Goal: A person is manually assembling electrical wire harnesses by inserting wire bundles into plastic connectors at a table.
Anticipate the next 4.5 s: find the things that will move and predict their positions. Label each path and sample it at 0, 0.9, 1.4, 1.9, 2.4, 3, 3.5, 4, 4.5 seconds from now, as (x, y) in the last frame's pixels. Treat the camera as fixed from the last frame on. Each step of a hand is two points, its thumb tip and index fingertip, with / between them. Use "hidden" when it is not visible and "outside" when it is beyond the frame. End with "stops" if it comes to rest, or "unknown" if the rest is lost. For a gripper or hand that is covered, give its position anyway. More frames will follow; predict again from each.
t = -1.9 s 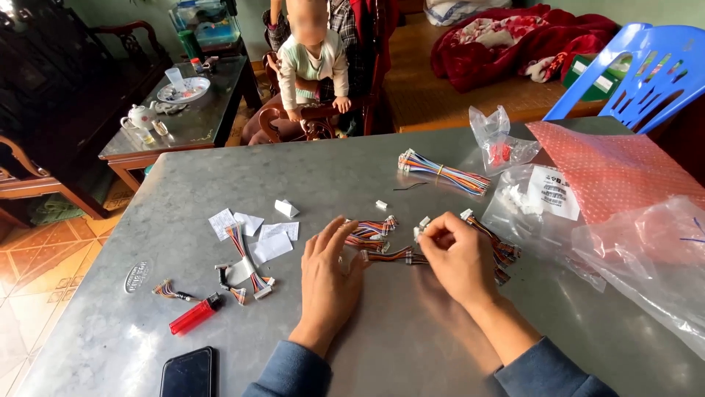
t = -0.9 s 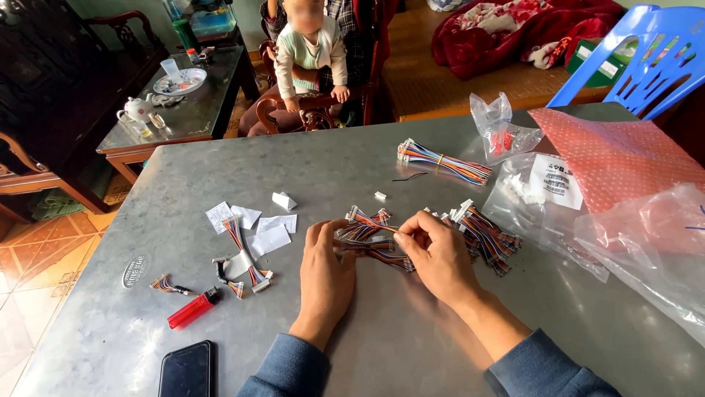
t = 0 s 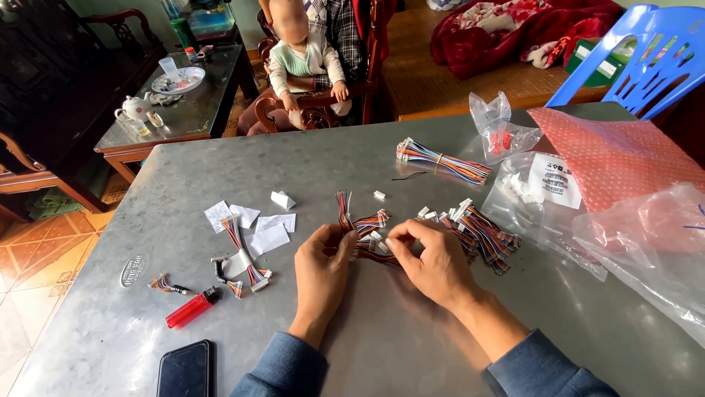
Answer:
short multicolored wire bundle: (346, 215) (404, 234) (376, 227) (381, 230) (404, 230) (414, 228) (406, 233) (402, 238) (396, 240)
left hand: (353, 232)/(355, 233) (399, 268)/(380, 264) (375, 251)/(379, 246) (375, 247)/(379, 245) (350, 246)/(362, 238) (345, 247)/(342, 241) (372, 245)/(370, 237) (371, 238)/(376, 228) (373, 243)/(377, 234)
right hand: (390, 240)/(389, 243) (393, 243)/(404, 254) (374, 246)/(381, 245) (374, 238)/(380, 238) (387, 233)/(385, 239) (397, 238)/(397, 239) (389, 242)/(394, 241) (386, 247)/(390, 244) (382, 252)/(387, 247)

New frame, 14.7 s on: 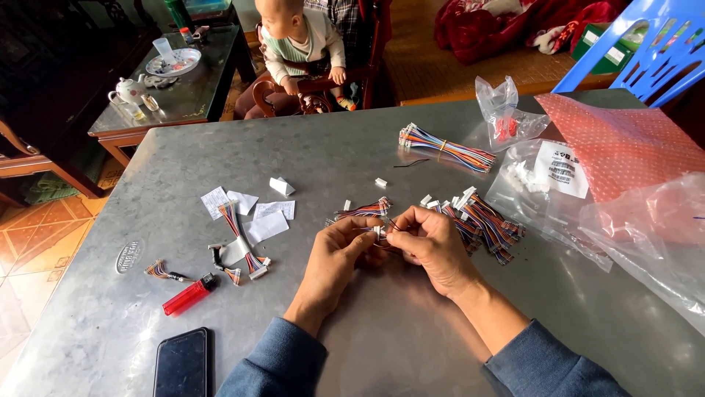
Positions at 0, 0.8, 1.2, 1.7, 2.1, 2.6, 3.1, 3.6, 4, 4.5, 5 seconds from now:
short multicolored wire bundle: (393, 227) (391, 228) (391, 230) (390, 229) (389, 229) (388, 236) (388, 236) (416, 217) (430, 216) (453, 222) (453, 222)
small white plastic connector: (379, 232) (378, 232) (379, 232) (379, 233) (379, 233) (380, 234) (381, 235) (402, 212) (423, 208) (437, 200) (437, 200)
short multicolored wire bundle: hidden hidden hidden hidden hidden hidden hidden (391, 250) (391, 250) (375, 238) (384, 232)
left hand: (375, 233)/(382, 225) (377, 234)/(385, 225) (377, 236)/(384, 224) (376, 235)/(385, 224) (376, 236)/(384, 226) (377, 236)/(385, 226) (376, 235)/(385, 226) (364, 231)/(362, 211) (357, 247)/(358, 219) (345, 240)/(353, 236) (336, 232)/(337, 221)
right hand: (386, 239)/(393, 237) (387, 237)/(393, 237) (389, 238)/(395, 237) (388, 240)/(394, 238) (385, 237)/(392, 237) (391, 236)/(395, 237) (389, 238)/(392, 238) (409, 217)/(417, 219) (413, 214)/(421, 204) (393, 238)/(397, 243) (397, 230)/(393, 231)

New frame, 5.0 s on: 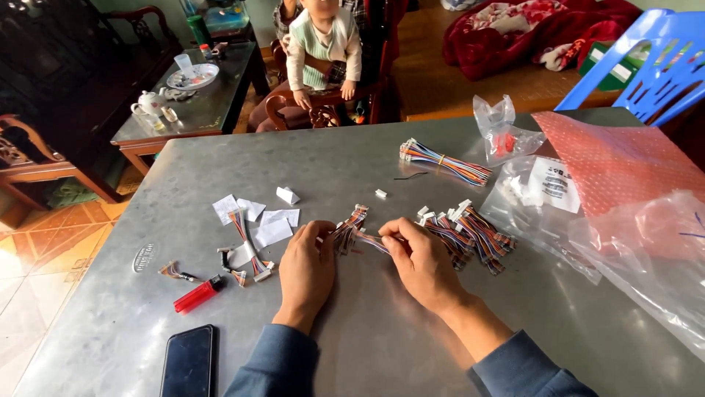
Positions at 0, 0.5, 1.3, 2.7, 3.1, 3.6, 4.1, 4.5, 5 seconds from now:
short multicolored wire bundle: (372, 240) (373, 237) (367, 231) (397, 225) (390, 232) stops
left hand: (331, 241)/(332, 231) (361, 247)/(364, 233) (367, 243)/(374, 245) (367, 241)/(369, 234) (359, 233)/(366, 224) (361, 236)/(368, 225) (359, 241)/(367, 231) (366, 238)/(371, 238) (368, 250)/(374, 231)
right hand: (386, 239)/(383, 240) (386, 230)/(387, 226) (376, 235)/(379, 241) (384, 236)/(386, 234) (362, 239)/(366, 242) (365, 241)/(368, 242) (371, 245)/(374, 248) (371, 243)/(376, 244) (377, 246)/(381, 243)

